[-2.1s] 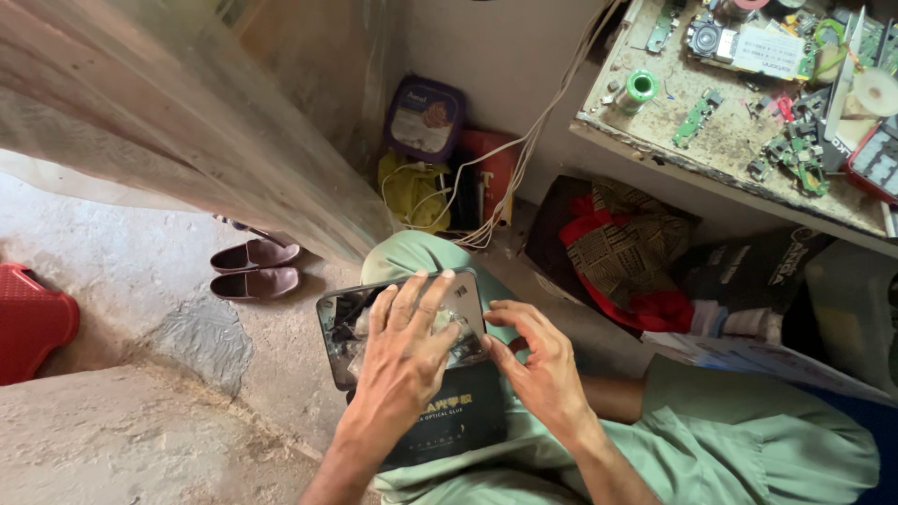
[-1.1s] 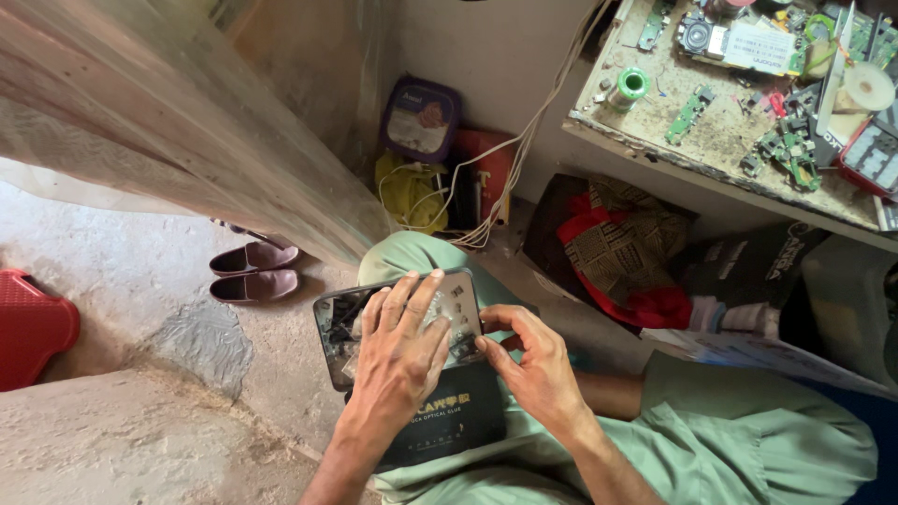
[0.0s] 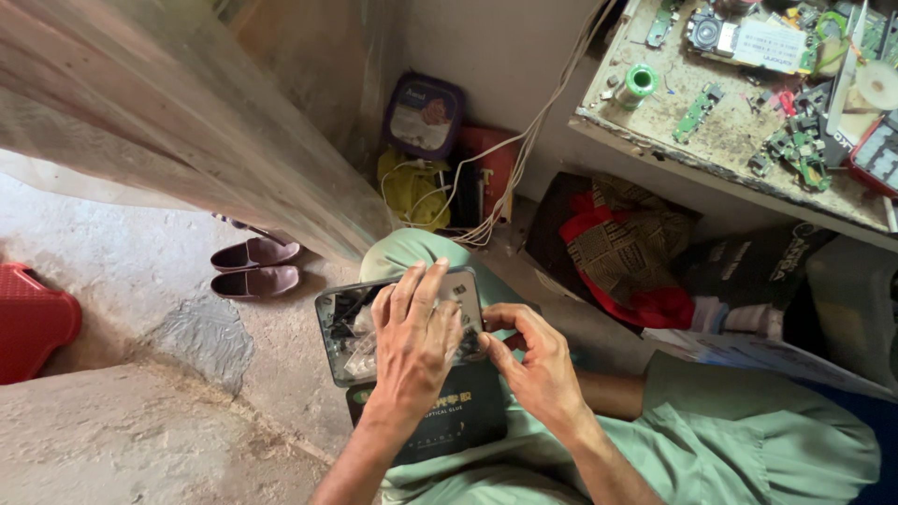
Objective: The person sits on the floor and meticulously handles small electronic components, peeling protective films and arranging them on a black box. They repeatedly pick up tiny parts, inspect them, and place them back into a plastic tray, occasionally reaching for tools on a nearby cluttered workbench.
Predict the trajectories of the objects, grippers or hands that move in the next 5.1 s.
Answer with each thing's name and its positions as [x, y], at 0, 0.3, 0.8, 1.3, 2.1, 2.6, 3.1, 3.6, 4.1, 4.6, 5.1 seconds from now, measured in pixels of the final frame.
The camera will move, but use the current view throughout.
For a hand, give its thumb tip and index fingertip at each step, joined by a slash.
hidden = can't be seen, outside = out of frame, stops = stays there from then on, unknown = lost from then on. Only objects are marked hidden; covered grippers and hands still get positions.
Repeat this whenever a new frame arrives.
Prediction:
left hand: [456, 314]/[449, 300] [453, 320]/[446, 308] [461, 320]/[453, 303] [473, 345]/[468, 331] [477, 362]/[470, 346] [477, 364]/[470, 349] [466, 352]/[463, 347] [455, 347]/[463, 353] [456, 349]/[463, 355] [450, 339]/[445, 324] [453, 319]/[455, 302]
right hand: [482, 339]/[486, 316] [483, 338]/[486, 319] [482, 338]/[485, 322] [492, 343]/[493, 327] [493, 351]/[474, 354] [492, 350]/[472, 357] [481, 354]/[474, 346] [477, 354]/[474, 345] [475, 354]/[474, 347] [504, 334]/[502, 324] [490, 331]/[491, 319]

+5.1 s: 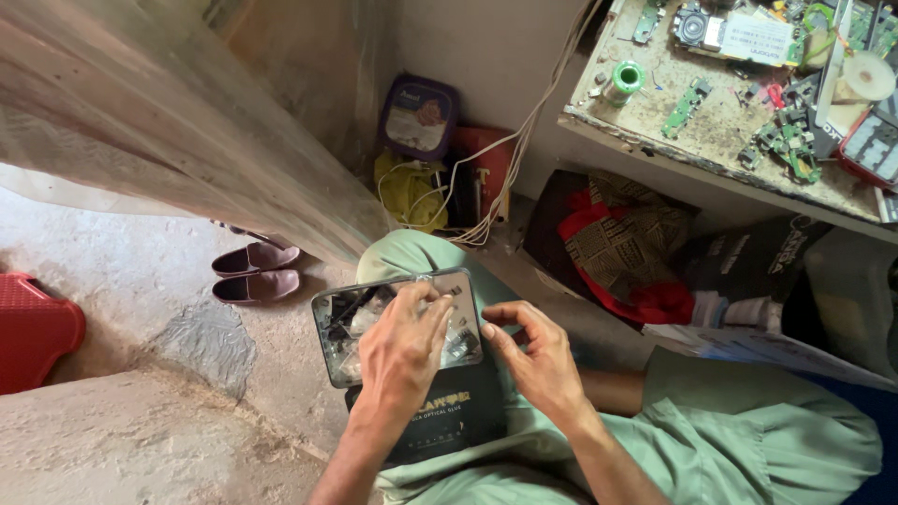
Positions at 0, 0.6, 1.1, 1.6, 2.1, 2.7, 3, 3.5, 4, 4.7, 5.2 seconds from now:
left hand: [449, 317]/[450, 300] [431, 338]/[423, 327] [424, 324]/[417, 306] [436, 332]/[428, 308] [440, 320]/[435, 310] [464, 352]/[463, 345] [469, 356]/[465, 345] [466, 353]/[466, 350] [463, 350]/[467, 351] [469, 353]/[467, 347] [475, 358]/[468, 345]
right hand: [486, 328]/[487, 316] [476, 336]/[482, 316] [475, 337]/[482, 317] [475, 337]/[481, 317] [474, 339]/[481, 319] [476, 355]/[478, 341] [478, 356]/[481, 341] [481, 356]/[479, 343] [483, 351]/[477, 342] [480, 353]/[478, 341] [484, 351]/[485, 349]

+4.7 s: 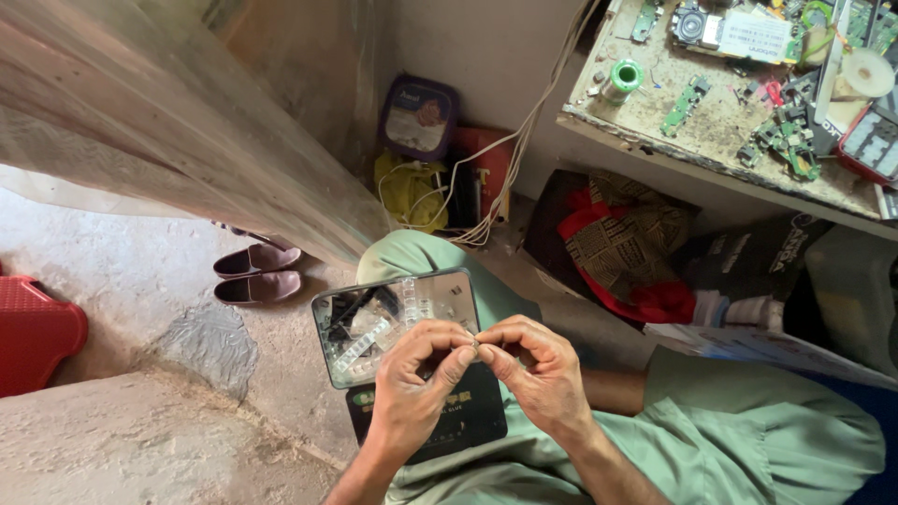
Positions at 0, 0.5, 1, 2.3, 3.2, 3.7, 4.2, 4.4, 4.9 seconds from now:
left hand: [470, 354]/[468, 348] [476, 359]/[469, 346] [468, 357]/[466, 357] [478, 352]/[470, 340] [474, 358]/[469, 347] [468, 358]/[466, 348] [450, 308]/[444, 302] [450, 293]/[446, 287] [449, 354]/[437, 330]

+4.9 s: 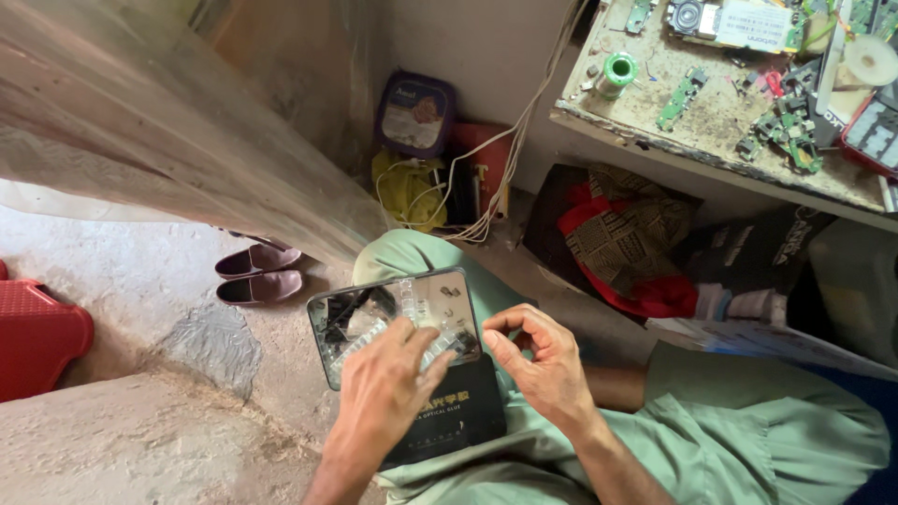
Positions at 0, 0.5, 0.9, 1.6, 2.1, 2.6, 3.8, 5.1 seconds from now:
clear plastic component strip: [408, 299] [408, 299] [408, 299] [408, 299] [408, 299] hidden [429, 307] [426, 309]
left hand: [446, 355]/[434, 331] [445, 335]/[442, 317] [446, 336]/[442, 323] [467, 356]/[461, 336] [461, 350]/[455, 335] [435, 317]/[433, 293] [424, 335]/[416, 310] [430, 345]/[432, 316]
right hand: [487, 340]/[487, 332] [484, 341]/[486, 334] [485, 341]/[486, 335] [484, 347]/[473, 348] [481, 347]/[465, 339] [494, 335]/[485, 324] [453, 312]/[452, 300] [472, 324]/[470, 307]

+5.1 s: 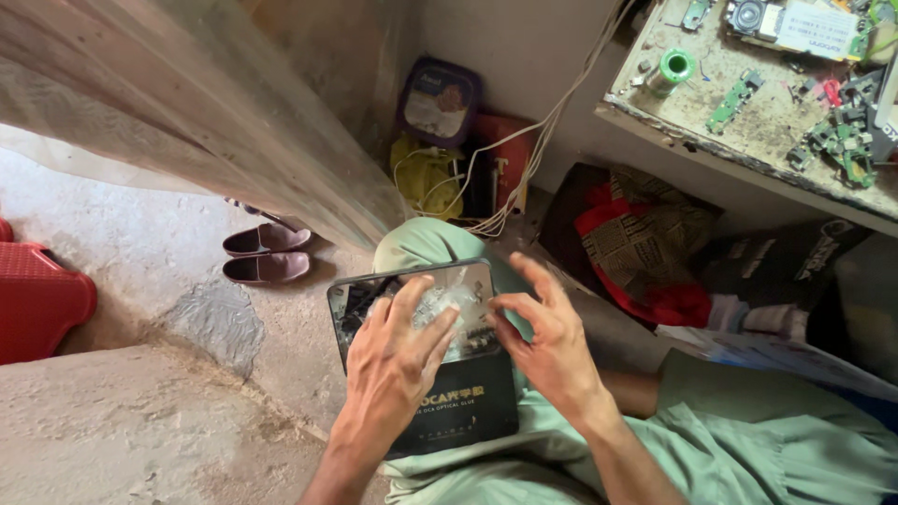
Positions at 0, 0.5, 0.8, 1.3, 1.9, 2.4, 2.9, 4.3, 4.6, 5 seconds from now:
clear plastic component strip: [449, 300] [458, 292] [457, 293] [466, 296] [451, 326] [463, 318] [437, 315] [432, 316] [432, 319] [438, 310]
clear plastic blister strip: hidden hidden hidden hidden [416, 340] [422, 332] [397, 317] hidden hidden hidden
left hand: [450, 337]/[453, 308] [443, 326]/[459, 299] [456, 334]/[461, 309] [472, 332]/[470, 308] [412, 367]/[409, 329] [416, 347]/[413, 312] [393, 358]/[390, 322] [410, 345]/[410, 301] [415, 362]/[419, 346] [406, 351]/[427, 327]
right hand: [493, 319]/[493, 302] [486, 339]/[483, 314] [481, 321]/[484, 302] [505, 325]/[495, 306] [502, 327]/[503, 312] [507, 327]/[500, 311] [480, 314]/[477, 304] [460, 339]/[459, 324] [461, 332]/[459, 324] [465, 344]/[460, 334]

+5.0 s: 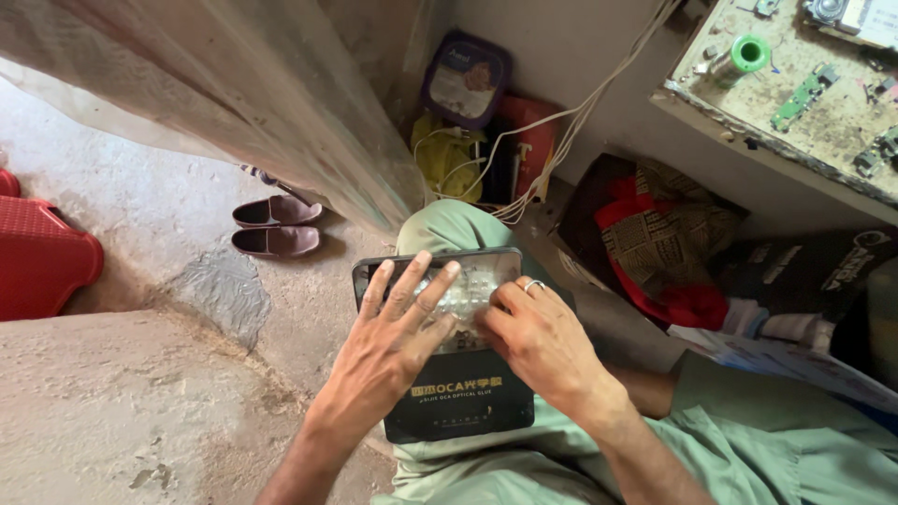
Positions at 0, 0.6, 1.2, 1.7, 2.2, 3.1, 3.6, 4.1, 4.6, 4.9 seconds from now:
tiny metal connector: hidden hidden hidden hidden hidden [514, 334] [506, 335] [501, 336] [483, 346] [484, 345]
clear plastic component strip: [460, 297] [464, 295] [448, 303] [445, 302] [470, 318] [475, 309] stops
left hand: [426, 338]/[449, 315] [452, 325]/[452, 306] [431, 342]/[442, 321] [430, 354]/[441, 332] [437, 355]/[459, 331] [473, 365]/[476, 348] [474, 355]/[480, 339] [474, 353]/[479, 338] [470, 356]/[473, 344] [479, 360]/[475, 347]
right hand: [487, 334]/[483, 324] [490, 334]/[481, 331] [474, 341]/[468, 334] [475, 337]/[472, 329] [510, 338]/[513, 326] [525, 346]/[508, 325] [517, 346]/[501, 325] [513, 347]/[499, 330] [504, 353]/[488, 338] [496, 356]/[485, 339]

